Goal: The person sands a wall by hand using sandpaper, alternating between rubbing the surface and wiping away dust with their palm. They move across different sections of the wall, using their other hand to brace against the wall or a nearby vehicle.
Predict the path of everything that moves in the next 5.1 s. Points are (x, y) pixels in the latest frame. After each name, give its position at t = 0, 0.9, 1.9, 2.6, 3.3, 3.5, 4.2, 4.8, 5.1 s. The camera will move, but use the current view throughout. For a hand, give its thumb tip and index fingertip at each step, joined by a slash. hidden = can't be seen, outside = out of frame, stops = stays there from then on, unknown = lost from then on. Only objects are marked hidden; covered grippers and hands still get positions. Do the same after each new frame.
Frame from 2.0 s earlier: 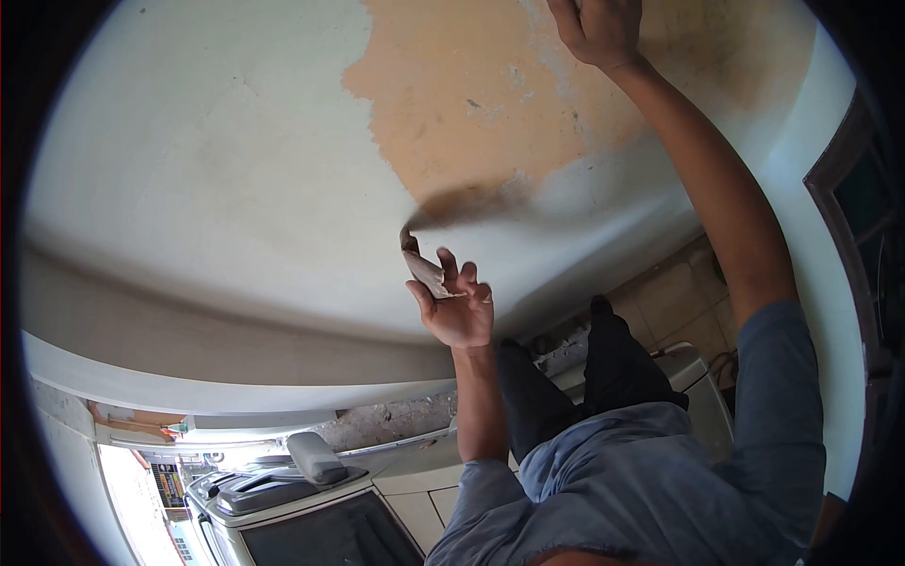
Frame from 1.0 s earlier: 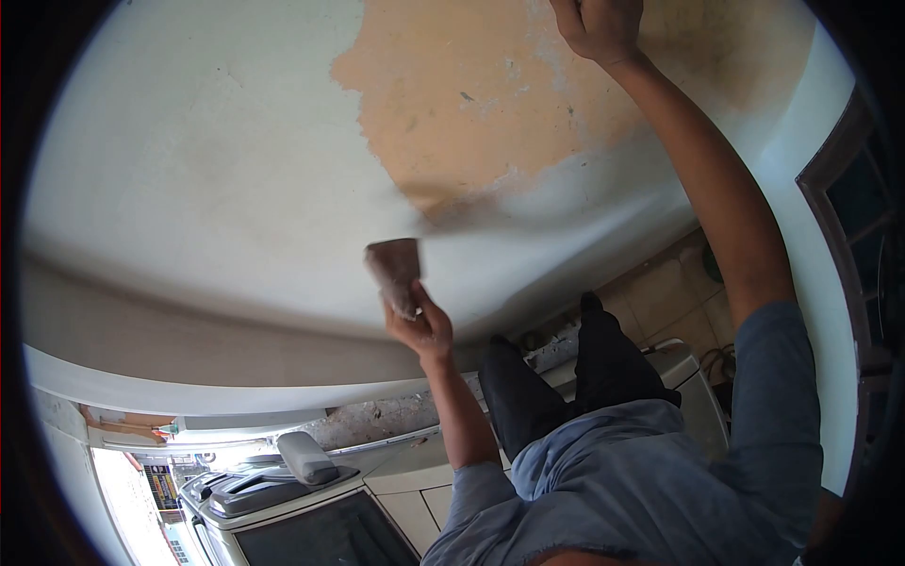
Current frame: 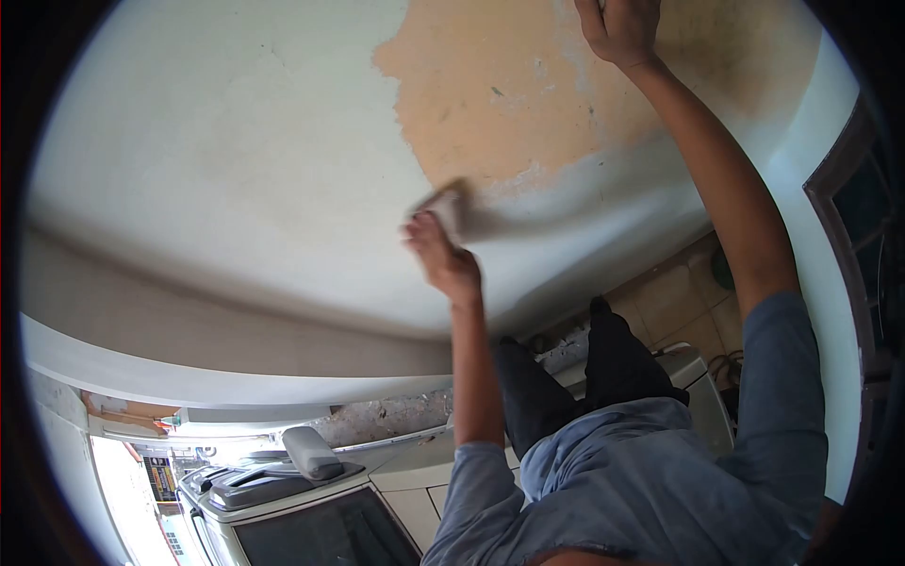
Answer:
folded brown sandpaper sheet: (444, 209) (532, 192) (572, 203) (565, 236) (564, 269) (584, 284) (579, 272) (448, 180) (599, 33)
left hand: (438, 250)/(424, 211) (500, 235)/(512, 187) (551, 226)/(563, 208) (554, 246)/(550, 237) (556, 289)/(555, 293) (577, 294)/(570, 294) (495, 223)/(475, 193) (346, 178)/(328, 139) (344, 182)/(324, 141)

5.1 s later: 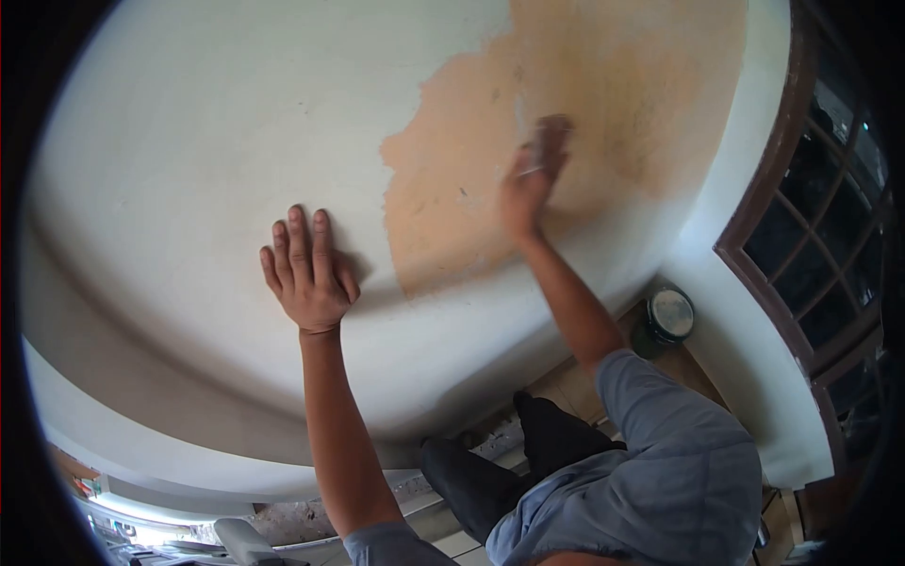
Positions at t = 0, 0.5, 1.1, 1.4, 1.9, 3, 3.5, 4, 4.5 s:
folded brown sandpaper sheet: (546, 144) (584, 85) (469, 127) (532, 82) (482, 148) (467, 158) (526, 102) (521, 113) (563, 176)
right hand: (512, 153)/(531, 126) (561, 85)/(580, 66) (451, 152)/(444, 128) (508, 96)/(507, 70) (467, 169)/(460, 138) (475, 166)/(466, 146) (508, 120)/(513, 110) (516, 148)/(510, 119) (542, 200)/(543, 175)

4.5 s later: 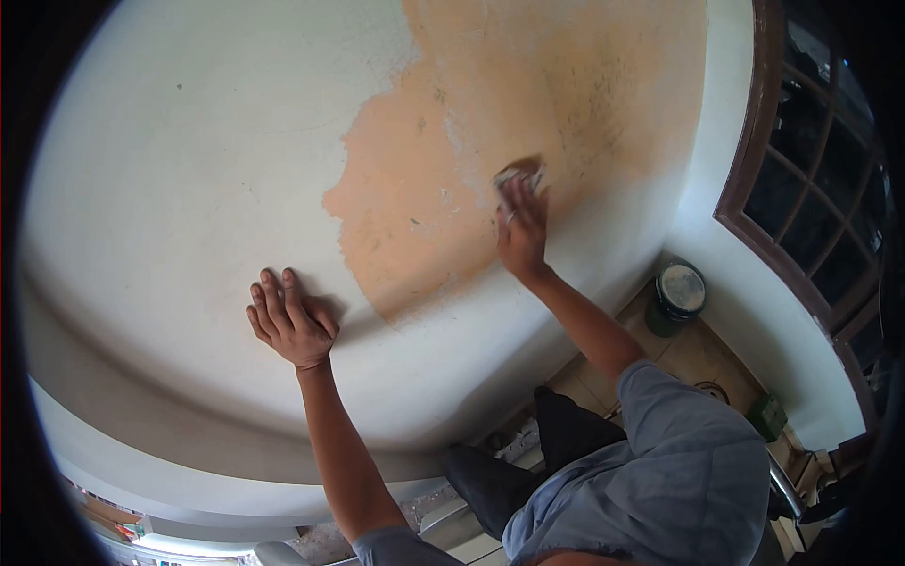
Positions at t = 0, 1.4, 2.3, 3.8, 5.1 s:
folded brown sandpaper sheet: (519, 183) (588, 237) (433, 386) (526, 273) (515, 277)
right hand: (503, 210)/(497, 186) (596, 244)/(589, 238) (442, 379)/(438, 386) (519, 286)/(519, 276) (517, 291)/(510, 277)

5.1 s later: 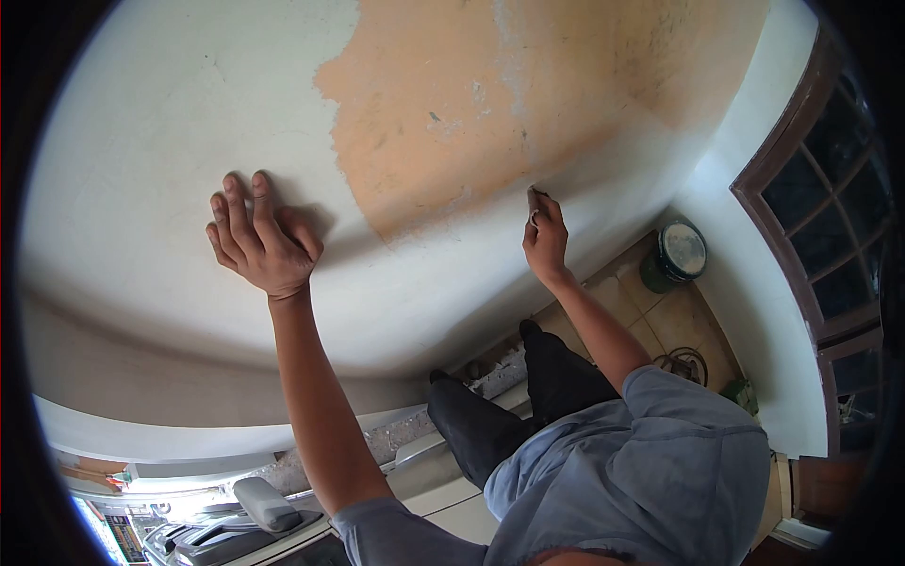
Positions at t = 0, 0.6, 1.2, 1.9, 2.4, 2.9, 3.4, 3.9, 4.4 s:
folded brown sandpaper sheet: (533, 202) (534, 202) (547, 202) (543, 218) (557, 199) (489, 241) (567, 175) (597, 145) (536, 165)
right hand: (533, 219)/(528, 202) (536, 222)/(530, 202) (545, 218)/(543, 194) (541, 231)/(538, 213) (550, 211)/(548, 199) (492, 258)/(485, 248) (540, 181)/(559, 165) (564, 146)/(582, 133) (500, 178)/(532, 155)

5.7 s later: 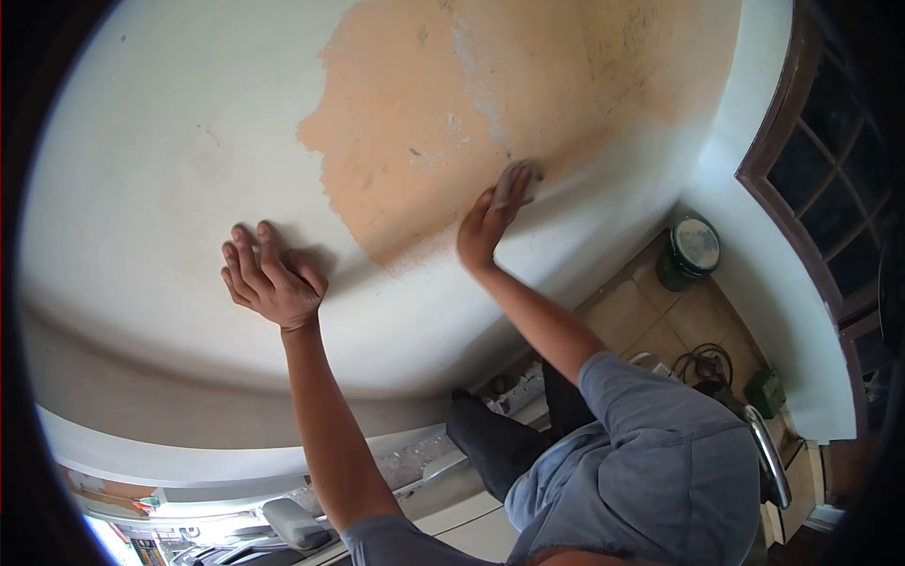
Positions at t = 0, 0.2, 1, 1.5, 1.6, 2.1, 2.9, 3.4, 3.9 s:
folded brown sandpaper sheet: (518, 184) (610, 105) hidden hidden outside outside hidden hidden hidden
right hand: (491, 190)/(518, 166) (586, 101)/(599, 94) unknown

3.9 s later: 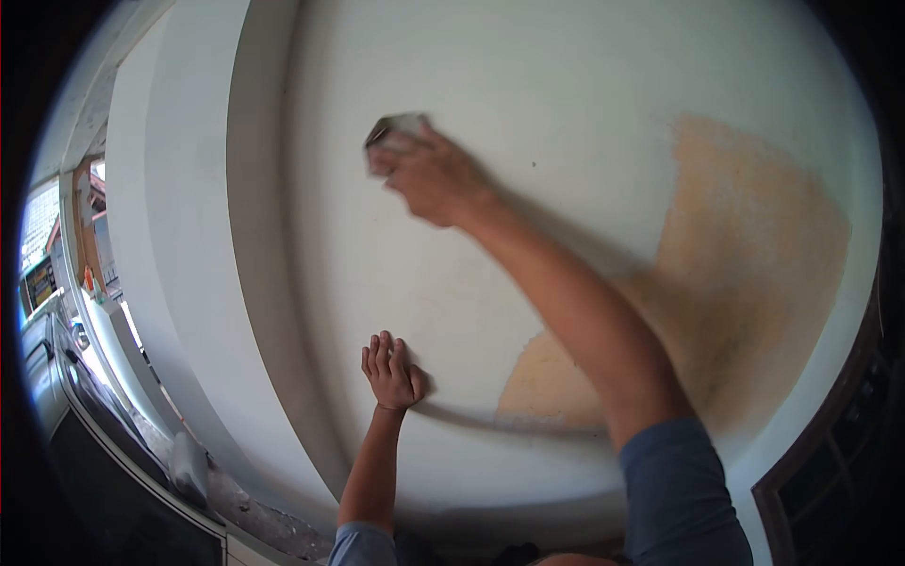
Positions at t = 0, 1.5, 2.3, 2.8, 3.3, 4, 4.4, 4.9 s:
folded brown sandpaper sheet: (396, 143) (699, 159) (529, 299) (506, 354) (483, 360) (456, 400) (470, 282) (494, 194)
right hand: (410, 167)/(399, 146) (663, 190)/(664, 168) (539, 320)/(522, 307) (505, 368)/(489, 357) (493, 365)/(477, 346) (464, 413)/(449, 401) (475, 308)/(462, 284) (470, 250)/(464, 223)

